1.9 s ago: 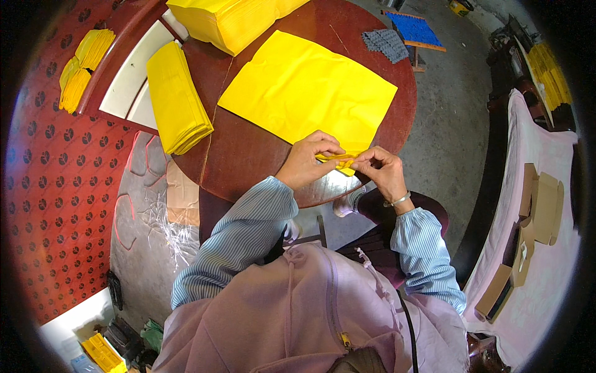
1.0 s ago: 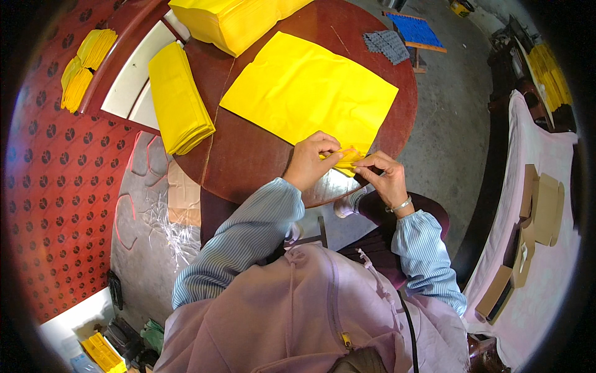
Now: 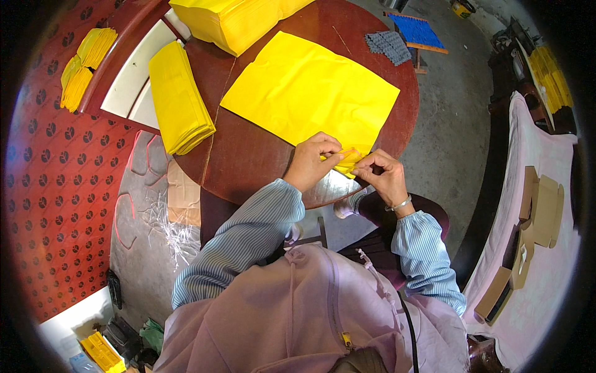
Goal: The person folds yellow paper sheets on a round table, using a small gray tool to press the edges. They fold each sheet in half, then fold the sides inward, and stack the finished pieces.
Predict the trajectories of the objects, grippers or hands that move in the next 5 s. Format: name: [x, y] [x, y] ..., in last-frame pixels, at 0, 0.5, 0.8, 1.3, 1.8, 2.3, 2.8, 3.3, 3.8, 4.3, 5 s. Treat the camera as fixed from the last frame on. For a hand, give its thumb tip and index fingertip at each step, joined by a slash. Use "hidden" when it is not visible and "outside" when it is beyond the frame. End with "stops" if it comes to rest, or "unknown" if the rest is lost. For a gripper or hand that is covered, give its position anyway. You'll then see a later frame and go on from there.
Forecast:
right hand: [355, 172]/[359, 168] [355, 171]/[359, 168] [355, 170]/[360, 167] [356, 171]/[359, 166] [356, 169]/[361, 166] [398, 76]/[399, 69] [395, 62]/[398, 60] [361, 175]/[358, 166] [359, 175]/[357, 166] [357, 168]/[358, 163] [356, 170]/[359, 166]

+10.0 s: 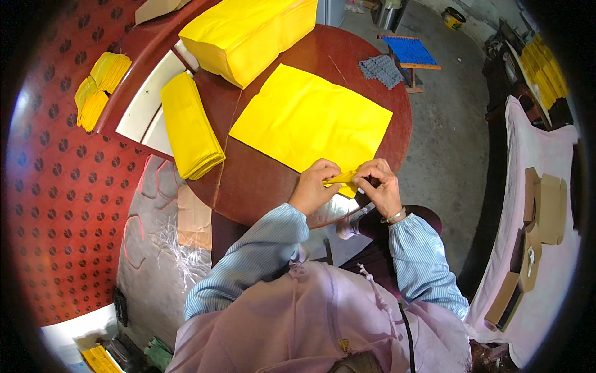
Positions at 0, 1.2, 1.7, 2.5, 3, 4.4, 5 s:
yellow paper sheets: [312, 125] [318, 137] [319, 138] [318, 146] [315, 146] [325, 142] [322, 142]
yellow paper sheets: hidden [318, 139] [322, 112] stops
left hand: [339, 186]/[338, 176] [318, 176]/[317, 165] [269, 149]/[277, 146] [258, 145]/[244, 132] [256, 146]/[238, 132] [319, 145]/[288, 115] [299, 143]/[270, 115]
right hand: [355, 182]/[358, 176] [371, 187]/[371, 175] [375, 175]/[376, 167] [378, 155]/[382, 153] [381, 158]/[386, 157] [382, 144]/[387, 142] [367, 158]/[376, 138]

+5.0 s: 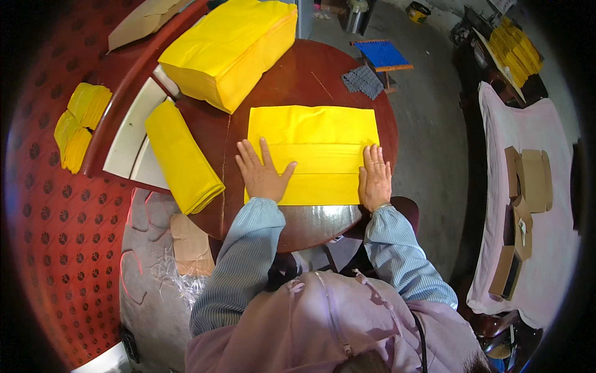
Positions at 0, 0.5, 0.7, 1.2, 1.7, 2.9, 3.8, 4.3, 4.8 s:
yellow paper sheets: [315, 159] [310, 156] [308, 155] [316, 185] [322, 172] [313, 179] [311, 167] stops
left hand: [293, 162]/[261, 138] [279, 175]/[270, 169] [294, 162]/[294, 161] [294, 173]/[304, 154] [304, 149]/[318, 147] [309, 187]/[318, 169] [255, 179]/[235, 158] [258, 194]/[246, 169] [257, 176]/[240, 168]

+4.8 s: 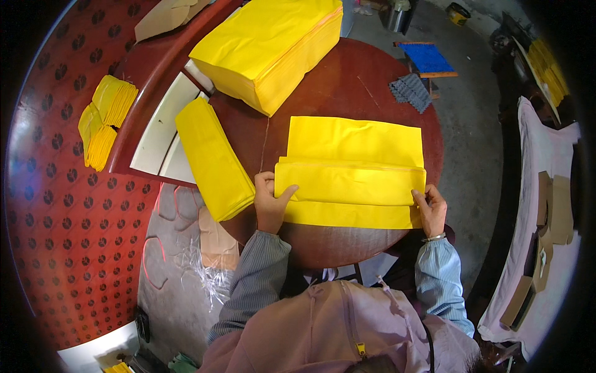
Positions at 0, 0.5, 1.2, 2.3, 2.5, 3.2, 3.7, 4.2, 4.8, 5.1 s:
left hand: [295, 186]/[277, 176] [291, 186]/[271, 180] [310, 185]/[308, 167] [328, 177]/[302, 147] [327, 179]/[310, 151] [322, 190]/[315, 192] [321, 191]/[316, 184] [315, 192]/[321, 183] [301, 197]/[302, 193] [308, 193]/[303, 187]
right hand: [414, 193]/[417, 195] [411, 196]/[420, 198] [411, 193]/[419, 194] [408, 184]/[419, 163] [382, 190]/[380, 170] [364, 203]/[365, 197] [376, 197]/[381, 194] [342, 201]/[337, 187] [391, 208]/[394, 202] [402, 205]/[406, 199]

